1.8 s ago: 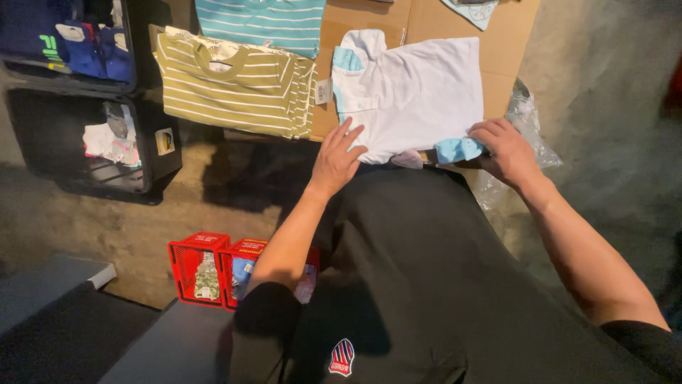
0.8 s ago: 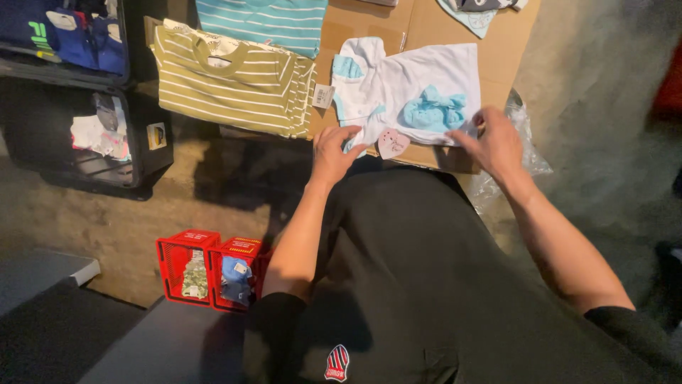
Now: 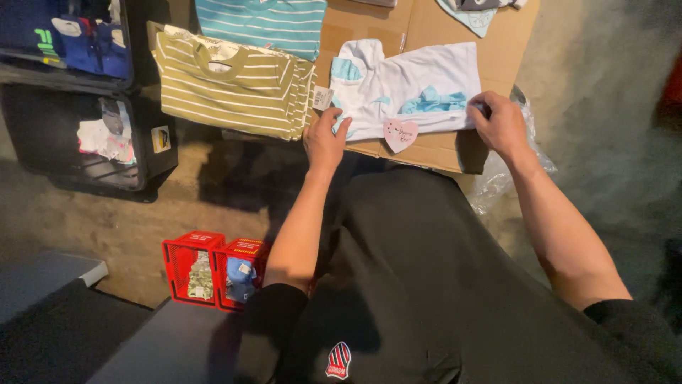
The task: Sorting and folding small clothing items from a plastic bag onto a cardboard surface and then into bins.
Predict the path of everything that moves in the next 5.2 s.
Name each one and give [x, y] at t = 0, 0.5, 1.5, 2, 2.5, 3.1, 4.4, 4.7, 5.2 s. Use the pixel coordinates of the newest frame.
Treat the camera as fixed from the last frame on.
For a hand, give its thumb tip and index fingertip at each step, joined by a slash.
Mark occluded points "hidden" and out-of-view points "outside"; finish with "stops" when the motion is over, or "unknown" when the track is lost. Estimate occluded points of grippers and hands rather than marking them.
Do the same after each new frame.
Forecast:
white mermaid baby shirt with blue collar: [403, 92] [401, 88] [407, 86] [405, 84] [402, 91] [404, 95] [417, 107] [419, 109] [411, 108]
light blue fabric bow headband: [434, 102] [435, 99] [455, 96] [444, 102] [434, 104] [443, 108] stops
left hand: [350, 120]/[341, 114] [396, 136]/[398, 113] [430, 106]/[430, 93] [419, 120]/[422, 104] [355, 135]/[344, 130] [355, 124]/[338, 106] [361, 97]/[362, 88] [363, 110]/[367, 94] [373, 125]/[366, 110]
right hand: [469, 111]/[472, 103] [459, 92]/[456, 81] [481, 106]/[473, 89] [477, 110]/[463, 98] [467, 121]/[452, 103] [485, 82]/[487, 70] [473, 77]/[468, 68] [483, 81]/[461, 58] [470, 92]/[467, 89]

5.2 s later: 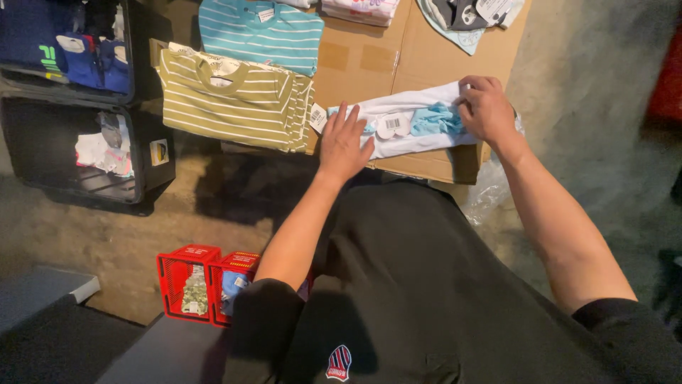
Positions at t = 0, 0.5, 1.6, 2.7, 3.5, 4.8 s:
white mermaid baby shirt with blue collar: [407, 122] [406, 122] [405, 131] [365, 137] [361, 140] [372, 131]
light blue fabric bow headband: [437, 119] [437, 119] [452, 141] hidden hidden hidden
left hand: [371, 137]/[365, 123] [391, 133]/[400, 112] [451, 165]/[428, 127] [364, 150]/[376, 158] [347, 164]/[343, 162] [359, 173]/[358, 162]
right hand: [463, 106]/[461, 104] [454, 121]/[462, 106] [458, 107]/[461, 93] [376, 133]/[370, 120] [357, 120]/[354, 114] [378, 154]/[378, 121]

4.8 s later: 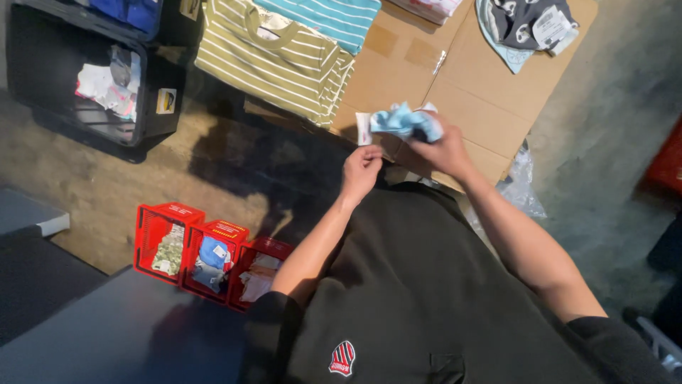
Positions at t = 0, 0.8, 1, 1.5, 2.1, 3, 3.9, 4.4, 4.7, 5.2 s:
white mermaid baby shirt with blue collar: [405, 122] [443, 137] stops
left hand: [379, 161]/[380, 151] [420, 127]/[408, 122] [418, 128]/[409, 121] [424, 111]/[425, 89] [424, 108]/[426, 95] [428, 119]/[433, 110] [436, 119]/[437, 113] [441, 122]/[444, 119] [442, 118]/[447, 116] [437, 111]/[439, 97]
right hand: [406, 145]/[414, 112] [465, 126]/[482, 124] [470, 128]/[477, 121] [433, 83]/[448, 61] [451, 102]/[446, 109] [456, 85]/[452, 76] [454, 83]/[452, 77] [459, 89]/[459, 83] [456, 100]/[455, 94] [465, 107]/[459, 98]

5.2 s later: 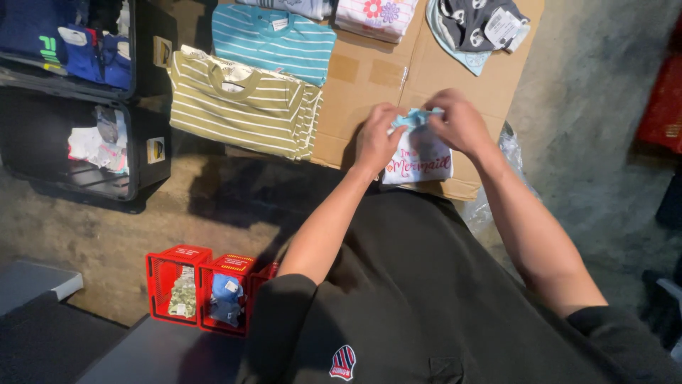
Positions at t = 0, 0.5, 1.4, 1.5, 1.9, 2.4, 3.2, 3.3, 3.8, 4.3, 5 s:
white mermaid baby shirt with blue collar: [419, 147] [415, 145] [424, 142] [424, 144] [424, 142] [420, 141] [419, 138] [418, 139] [419, 139] [419, 139] [407, 137]
left hand: [406, 127]/[405, 115] [396, 173]/[380, 169] [398, 154]/[388, 147] [401, 137]/[386, 131] [400, 129]/[397, 126] [398, 153]/[387, 147] [407, 144]/[384, 136] [398, 154]/[374, 151] [393, 170]/[387, 166] [390, 169]/[387, 166] [395, 144]/[385, 139]
right hand: [433, 119]/[425, 110] [440, 137]/[446, 126] [462, 133]/[466, 129] [456, 122]/[468, 113] [456, 119]/[455, 113] [438, 130]/[448, 127] [426, 134]/[445, 141] [431, 133]/[445, 139] [434, 132]/[445, 135] [433, 133]/[445, 136] [410, 137]/[413, 131]

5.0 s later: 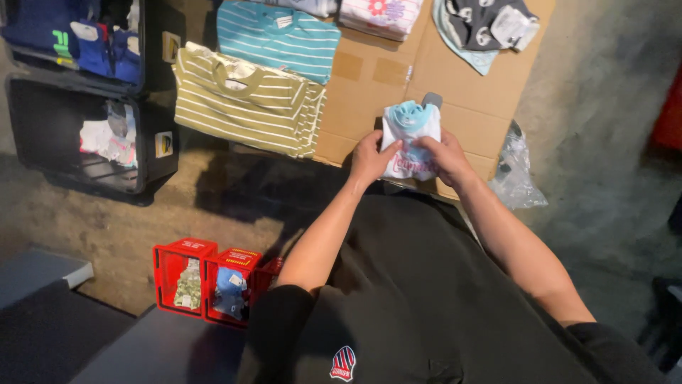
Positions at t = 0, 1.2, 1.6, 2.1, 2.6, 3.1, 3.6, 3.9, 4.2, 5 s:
white mermaid baby shirt with blue collar: [411, 140] outside outside outside stops
clear plastic bag of clothes: [516, 171] [516, 171] [516, 171] [516, 171] [516, 171] [516, 171] [516, 171] [516, 171] [528, 163] [534, 157]
left hand: [399, 146]/[389, 141] [326, 145]/[318, 127] [330, 142]/[324, 124] [339, 147]/[334, 127] [388, 156]/[390, 139] [462, 192]/[466, 175] [490, 241]/[487, 230] [490, 227]/[484, 215] [503, 190]/[502, 167] [509, 199]/[515, 171]
right hand: [414, 140]/[418, 133] outside outside outside [397, 160]/[410, 139] [495, 197]/[496, 192] [510, 208]/[504, 204] [522, 179]/[519, 174] [538, 173]/[535, 162] [488, 185]/[488, 187]

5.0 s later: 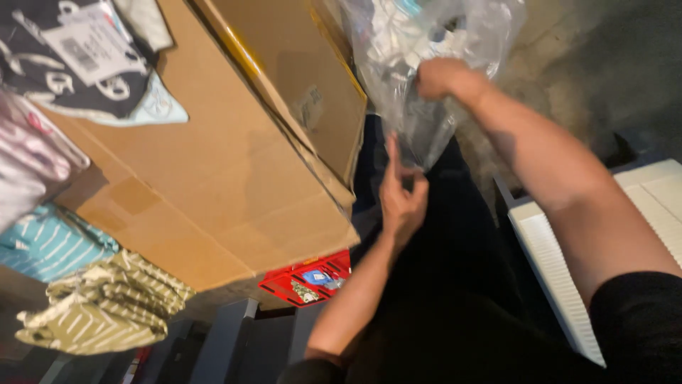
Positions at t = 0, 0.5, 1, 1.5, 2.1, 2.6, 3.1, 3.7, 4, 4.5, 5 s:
clear plastic bag of clothes: [428, 53] [427, 56] [447, 64] [431, 95] [431, 95] [431, 95] [431, 95] [431, 95] [431, 95] [431, 95] [421, 86]
pale gray bib set with tag: hidden [424, 63] [457, 129] [380, 349] outside outside outside [50, 137] stops
left hand: [414, 179]/[391, 142] [416, 175]/[390, 146] [432, 203]/[400, 172] outside outside outside outside [167, 380]/[152, 374] [212, 349]/[202, 344] [416, 268]/[417, 248] [426, 156]/[401, 135]
right hand: [429, 89]/[434, 86] [414, 85]/[423, 73] [469, 146]/[489, 117] outside outside outside outside [119, 147]/[64, 100] [307, 207]/[299, 193] [456, 158]/[473, 136] [444, 179]/[445, 151]

